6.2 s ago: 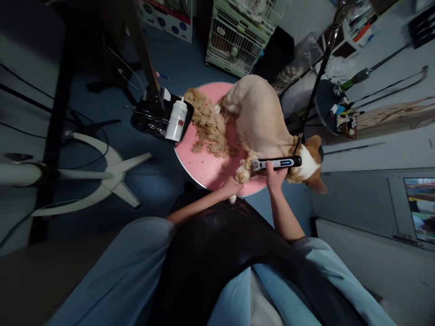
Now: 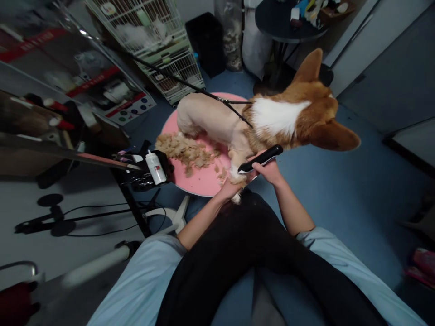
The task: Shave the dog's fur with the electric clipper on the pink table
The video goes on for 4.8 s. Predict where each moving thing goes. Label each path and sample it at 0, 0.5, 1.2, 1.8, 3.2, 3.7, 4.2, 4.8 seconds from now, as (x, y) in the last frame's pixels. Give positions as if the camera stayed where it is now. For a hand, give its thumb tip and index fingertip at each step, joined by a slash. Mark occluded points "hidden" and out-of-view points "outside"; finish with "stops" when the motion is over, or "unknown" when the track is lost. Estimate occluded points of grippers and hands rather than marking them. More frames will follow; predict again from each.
black and white electric clipper: (262, 158) (267, 158) (270, 166) (251, 161) (268, 149) (258, 133) (232, 130) (223, 125)
tan and white corgi dog: (238, 127) (241, 125) (244, 123) (245, 124) (239, 121) (230, 115) (221, 110) (218, 105)
left hand: (250, 182)/(249, 172) (244, 186)/(239, 182) (242, 187)/(235, 183) (239, 189)/(230, 184) (251, 181)/(249, 179) unknown
right hand: (251, 162)/(257, 158) (261, 159)/(260, 157) (265, 162)/(263, 163) (250, 158)/(247, 162) (255, 152)/(258, 149) (244, 143)/(249, 135) (225, 136)/(231, 127) (223, 137)/(227, 127)

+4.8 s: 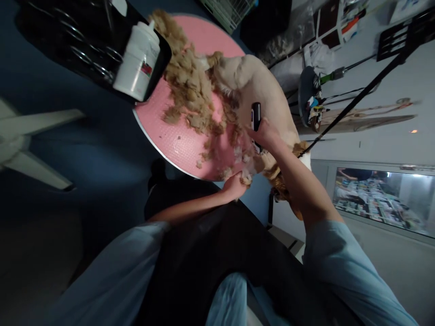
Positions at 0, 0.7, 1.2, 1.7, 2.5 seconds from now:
black and white electric clipper: (256, 126) (250, 141) (242, 146) (252, 138) (250, 139)
right hand: (247, 134)/(254, 129) (240, 145)/(247, 143) (234, 149)/(240, 144) (241, 142)/(249, 138) (244, 140)/(251, 137)

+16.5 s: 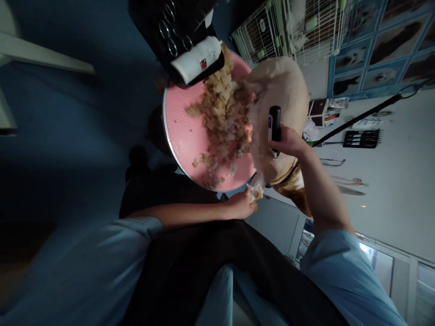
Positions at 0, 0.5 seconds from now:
black and white electric clipper: (274, 130) (275, 140)

